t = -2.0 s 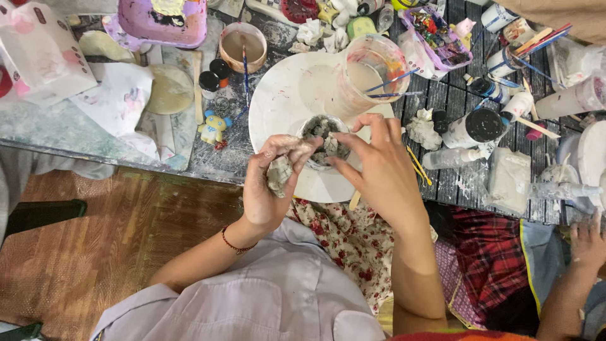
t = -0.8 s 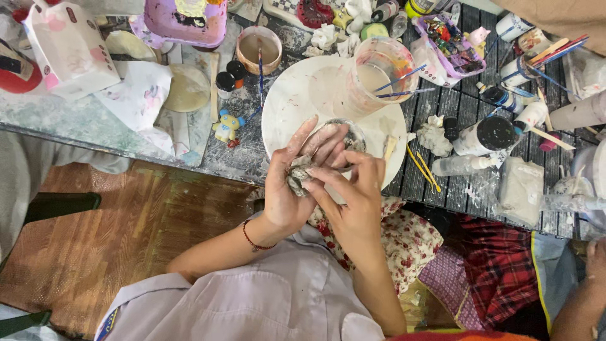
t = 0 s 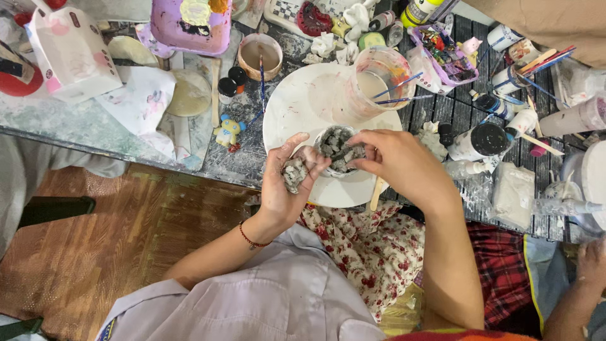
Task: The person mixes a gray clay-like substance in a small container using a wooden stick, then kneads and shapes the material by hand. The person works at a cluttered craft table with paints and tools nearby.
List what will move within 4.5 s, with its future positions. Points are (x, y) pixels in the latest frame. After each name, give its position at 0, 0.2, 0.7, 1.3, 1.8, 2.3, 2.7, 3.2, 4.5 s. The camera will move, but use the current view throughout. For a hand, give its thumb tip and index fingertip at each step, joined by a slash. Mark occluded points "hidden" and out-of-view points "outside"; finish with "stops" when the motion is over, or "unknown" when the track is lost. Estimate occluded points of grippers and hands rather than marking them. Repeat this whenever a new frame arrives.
large lump of gray clay: (294, 174) (294, 173) (294, 172) (343, 206) (405, 271) (403, 271) (408, 270) (425, 269) (404, 267)
left hand: (286, 146)/(305, 140) (285, 145)/(306, 139) (289, 146)/(304, 143) (340, 173)/(356, 190) (422, 250)/(416, 272) (425, 251)/(450, 262) (433, 243)/(464, 262) (434, 251)/(465, 265) (423, 247)/(448, 253)
right hand: (353, 163)/(351, 143) (352, 161)/(357, 143) (363, 155)/(362, 139) (358, 218)/(370, 204) (398, 284)/(413, 260) (404, 277)/(416, 266) (399, 273)/(429, 278) (424, 288)/(409, 263) (406, 272)/(425, 272)

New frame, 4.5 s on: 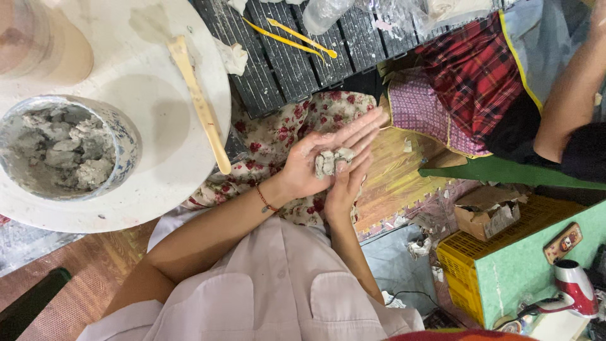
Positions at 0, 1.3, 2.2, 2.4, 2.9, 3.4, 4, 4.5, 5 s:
large lump of gray clay: (332, 162) (334, 159) (329, 151) (321, 145) (328, 145) (329, 143) (325, 134) stops
left hand: (328, 137)/(373, 116) (331, 162)/(329, 141) (333, 160)/(335, 149) (332, 158)/(328, 138) (330, 156)/(325, 130) (326, 154)/(329, 132) (322, 142)/(316, 121) (327, 147)/(322, 114) (323, 137)/(334, 135)
right hand: (343, 161)/(371, 142) (343, 166)/(331, 153) (333, 161)/(331, 145) (327, 157)/(323, 151) (345, 157)/(331, 144) (350, 155)/(337, 140) (347, 152)/(345, 133) (320, 148)/(339, 149) (324, 162)/(348, 151)

